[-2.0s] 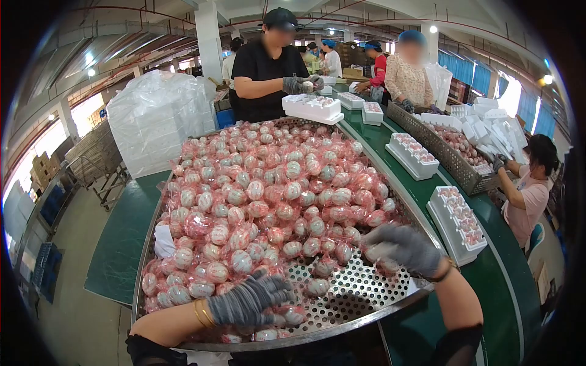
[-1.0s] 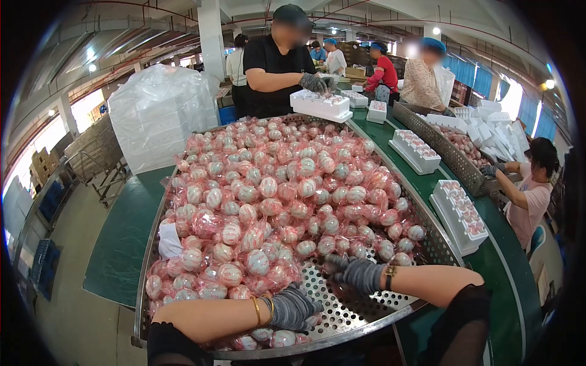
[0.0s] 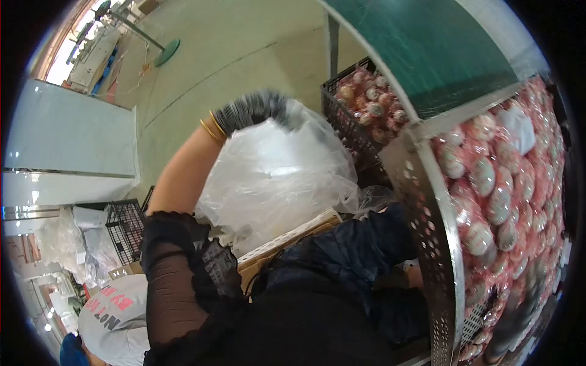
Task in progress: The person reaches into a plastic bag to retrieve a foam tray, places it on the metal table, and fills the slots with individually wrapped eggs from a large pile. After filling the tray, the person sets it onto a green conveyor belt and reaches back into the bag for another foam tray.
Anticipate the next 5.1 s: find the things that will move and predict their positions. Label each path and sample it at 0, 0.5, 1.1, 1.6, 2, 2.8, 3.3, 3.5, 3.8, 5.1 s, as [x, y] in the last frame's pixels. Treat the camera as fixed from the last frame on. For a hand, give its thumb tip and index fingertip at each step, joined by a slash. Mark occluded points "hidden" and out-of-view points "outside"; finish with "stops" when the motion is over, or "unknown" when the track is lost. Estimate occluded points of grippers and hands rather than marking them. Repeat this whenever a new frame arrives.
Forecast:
large clear plastic bag: [279, 178] [267, 164] [273, 182] [279, 185] [284, 183] [283, 183] [297, 192] [294, 190] [289, 184] hidden
left hand: [296, 123]/[304, 128] [304, 213]/[305, 211] [272, 202]/[270, 195] [282, 204]/[281, 195] [285, 213]/[280, 201] [293, 210]/[286, 196] [290, 212]/[287, 200] [285, 214]/[282, 201] [278, 212]/[276, 191] unknown
right hand: [520, 288]/[531, 267] [332, 232]/[320, 211] [310, 249]/[301, 239] [323, 272]/[312, 261] [327, 269]/[317, 256] [318, 262]/[312, 251] [468, 271]/[488, 268] [471, 278]/[495, 275] [453, 262]/[477, 251] [497, 327]/[508, 314]

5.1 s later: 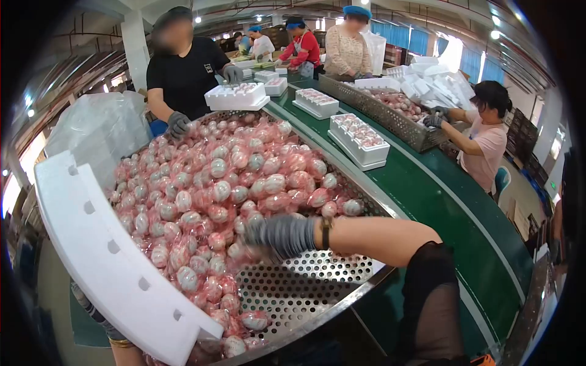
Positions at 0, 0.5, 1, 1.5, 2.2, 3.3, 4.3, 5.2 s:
white foam egg tray: hidden hidden hidden hidden hidden [175, 236] [244, 233] [428, 124]
white foam tray lid: hidden hidden hidden hidden hidden hidden [166, 263] [280, 300]
right hand: [266, 259]/[249, 250] [258, 221]/[246, 211] [282, 271]/[257, 251] [287, 251]/[265, 243] [226, 205]/[215, 189] [225, 272]/[204, 250] [247, 227]/[224, 233] [484, 122]/[460, 104]

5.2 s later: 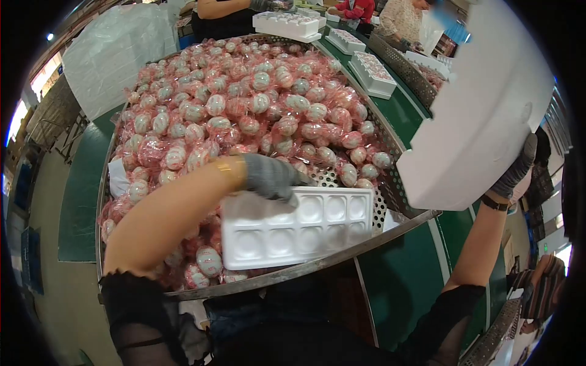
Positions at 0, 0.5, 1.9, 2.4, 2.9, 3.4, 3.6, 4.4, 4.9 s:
white foam egg tray: [481, 114] [453, 90] [423, 102] [404, 103] [335, 180] [354, 199] [352, 204] [331, 219] [326, 220]
white foam tray lid: [298, 227] [316, 211] [338, 205] [327, 230] stops
wrapped pale green egg: hidden hidden hidden hidden [251, 215] [247, 194] [235, 183] [247, 192] [262, 188]
wrapped cream egg: hidden hidden hidden hidden [232, 227] [228, 225] [221, 215] [231, 223] [241, 222]
left hand: [292, 202]/[310, 178] [356, 172]/[361, 169] [269, 191]/[276, 174] [275, 240]/[282, 223] [252, 233]/[256, 203] [241, 197]/[250, 176] [229, 186]/[239, 171] [241, 194]/[254, 184] [257, 195]/[265, 176]
right hand: [526, 139]/[511, 114] [461, 121]/[488, 111] [435, 123]/[459, 109] [430, 127]/[450, 113] [370, 217]/[369, 173] [382, 182]/[387, 164] [382, 187]/[389, 160] [380, 180]/[378, 196] [355, 174]/[356, 150]

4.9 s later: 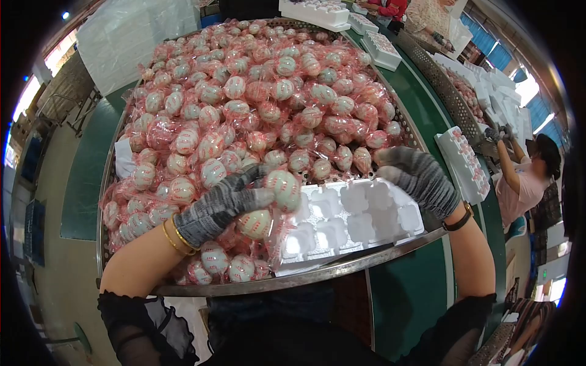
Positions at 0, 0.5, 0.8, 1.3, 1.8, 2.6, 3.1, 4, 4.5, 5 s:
wrapped pale green egg: [282, 189] [311, 175] [291, 207] [292, 207] [288, 210] [284, 220] [282, 226] stops
wrapped cream egg: [255, 222] [242, 233] [260, 253] [266, 252] [267, 251] [291, 208] [342, 189] [319, 219] [310, 221] [310, 221]
wrapped pale egg: hidden hidden hidden hidden hidden hidden hidden [304, 169] [316, 169] [332, 165]
left hand: [275, 196]/[285, 173] [263, 245]/[273, 218] [272, 265]/[286, 243] [267, 261]/[284, 239] [268, 261]/[283, 244] [287, 238]/[296, 192] [293, 254]/[297, 229] [265, 268]/[278, 260] [263, 266]/[278, 259] [272, 261]/[286, 246]
right hand: [381, 181]/[384, 153] [310, 192]/[307, 161] [295, 216]/[289, 195] [299, 205]/[297, 200] [287, 217]/[291, 204] [312, 205]/[307, 187] [338, 198]/[338, 173] [320, 216]/[315, 210] [317, 183]/[315, 163] [347, 162]/[332, 158]

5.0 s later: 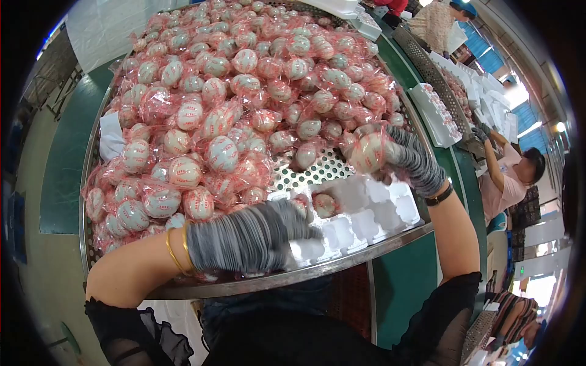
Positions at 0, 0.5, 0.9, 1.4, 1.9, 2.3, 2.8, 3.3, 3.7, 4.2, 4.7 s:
wrapped pale egg: [368, 153] [350, 174] [351, 188] [353, 201] [348, 201] stops
wrapped pale egg: hidden hidden [282, 141] [282, 141] [282, 141] [304, 145] [338, 151] [381, 161] [384, 174] [382, 187] [379, 189]
left hand: [301, 251]/[314, 235] [351, 198]/[353, 162] [355, 210]/[351, 196] [346, 203]/[350, 188] [355, 187]/[349, 186] [285, 154]/[282, 133] [290, 159]/[286, 139] [392, 176]/[384, 141] [389, 186]/[387, 160] [382, 199]/[389, 183] [380, 190]/[384, 181]
right hand: [386, 151]/[360, 144] [389, 185]/[374, 158] [406, 150]/[401, 142] [380, 172]/[374, 169] [381, 169]/[381, 168] [382, 166]/[382, 165] [382, 166]/[384, 167] stops

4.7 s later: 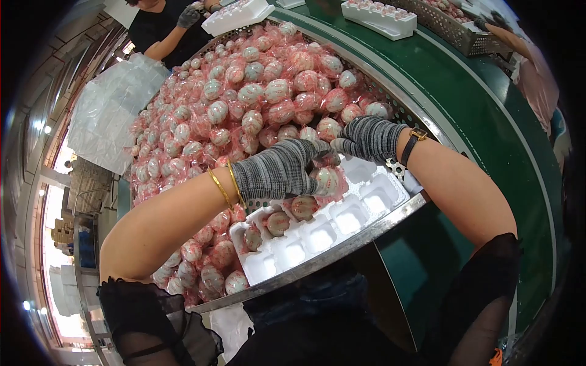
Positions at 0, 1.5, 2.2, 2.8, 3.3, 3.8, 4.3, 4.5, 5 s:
wrapped pale egg: [325, 180] [331, 191] [331, 191] [331, 191] [331, 191] hidden hidden hidden hidden
wrapped pale egg: hidden [308, 140] [351, 158] [358, 170] [362, 167] hidden hidden hidden hidden
wrapped pale egg: hidden hidden hidden hidden [286, 178] [378, 194] [382, 192] [384, 196] [385, 201]
left hand: [323, 182]/[334, 166] [300, 159]/[295, 130] [353, 174]/[351, 145] [360, 178]/[365, 171] [285, 181]/[282, 164] [374, 205]/[384, 172] [378, 201]/[390, 177] [382, 197]/[388, 180] [381, 207]/[390, 195]
right hand: [338, 148]/[350, 147] [324, 146]/[316, 121] [363, 284]/[358, 276] [358, 286]/[346, 283] [353, 288]/[344, 284] [353, 284]/[345, 275] stops

